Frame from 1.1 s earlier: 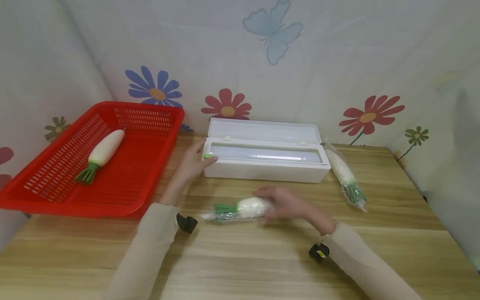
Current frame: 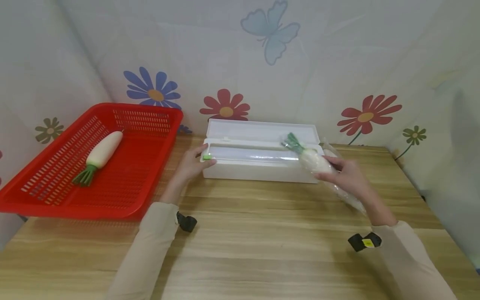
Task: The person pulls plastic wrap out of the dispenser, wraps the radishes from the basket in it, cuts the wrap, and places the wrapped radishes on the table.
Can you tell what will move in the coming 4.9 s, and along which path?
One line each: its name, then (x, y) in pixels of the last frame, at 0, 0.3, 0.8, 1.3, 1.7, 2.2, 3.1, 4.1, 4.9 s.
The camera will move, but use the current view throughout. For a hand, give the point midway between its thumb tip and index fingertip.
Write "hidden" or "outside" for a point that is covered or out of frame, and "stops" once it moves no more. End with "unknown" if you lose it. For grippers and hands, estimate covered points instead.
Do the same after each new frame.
plastic-wrapped white radish: (314, 162) (360, 155) (368, 169) (364, 174) stops
clear plastic wrap sheet: hidden hidden hidden hidden hidden (266, 159) (264, 152) (267, 143) (271, 123)
right hand: (311, 166) (353, 157) (360, 171) (356, 179) (360, 163) (311, 157) (301, 153) (311, 138) (336, 95)

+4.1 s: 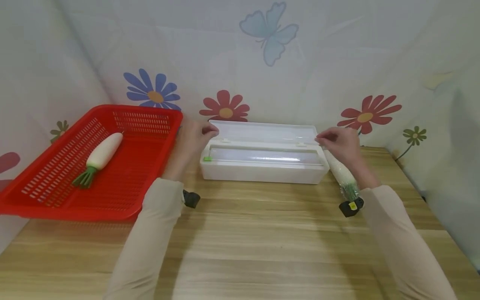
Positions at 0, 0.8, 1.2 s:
clear plastic wrap sheet: (266, 143) (271, 123) (275, 111)
left hand: (214, 131) (209, 85) (207, 63)
right hand: (311, 138) (335, 95) (351, 76)

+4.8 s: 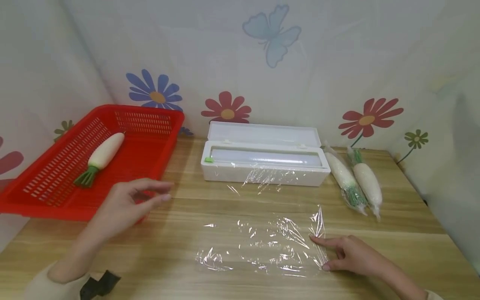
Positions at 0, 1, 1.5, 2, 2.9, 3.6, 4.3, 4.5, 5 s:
white radish with green leaves: (103, 155) (103, 155) (103, 155) (104, 156) (106, 138) (171, 128) (266, 210) (265, 216) (264, 220)

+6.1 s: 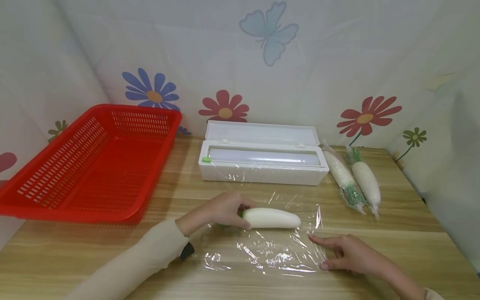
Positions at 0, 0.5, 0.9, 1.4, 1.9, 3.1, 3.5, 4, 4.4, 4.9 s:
clear plastic wrap sheet: (263, 228) (264, 225) (264, 225) (263, 223) (265, 200) (262, 194) (263, 193) (261, 193) (253, 194) (253, 194)
left hand: (248, 217) (213, 233) (195, 260) (199, 253) (201, 203) (210, 179) (209, 175) (201, 163) (199, 155) (202, 157)
right hand: (308, 247) (314, 247) (312, 273) (311, 264) (319, 214) (307, 185) (308, 182) (304, 169) (241, 153) (203, 159)

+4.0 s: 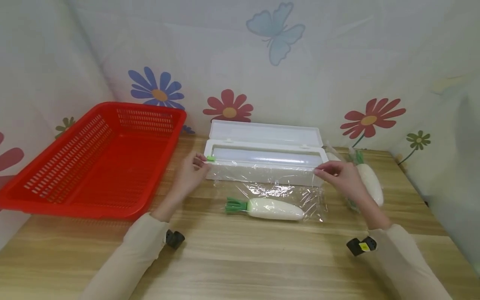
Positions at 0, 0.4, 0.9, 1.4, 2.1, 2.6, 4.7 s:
green slide cutter: (211, 158) (211, 158) (210, 157) (211, 158) (207, 159) (221, 160) (280, 162)
left hand: (205, 162) (204, 154) (206, 156) (207, 157) (208, 157) (209, 156) (213, 155)
right hand: (307, 170) (245, 153) (208, 157) (212, 161) (206, 159) (219, 159) (274, 164)

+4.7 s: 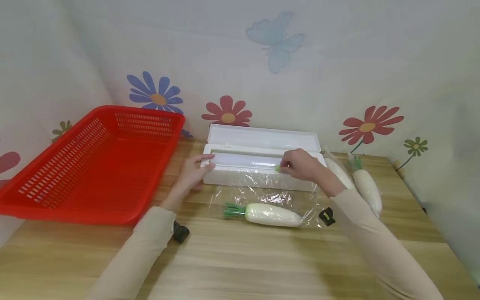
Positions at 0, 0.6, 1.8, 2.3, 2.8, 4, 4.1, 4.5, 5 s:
clear plastic wrap sheet: (265, 198) (265, 198) (270, 202) (271, 202) (270, 209) (267, 217) stops
green slide cutter: (278, 167) (324, 174) stops
left hand: (211, 159) (211, 159) (219, 178) (220, 175) (211, 186) (206, 205) (209, 201) (216, 214) (213, 214)
right hand: (272, 169) (317, 175) (310, 184) (316, 184) (322, 203) (325, 219) (322, 215) (303, 220) (310, 225)

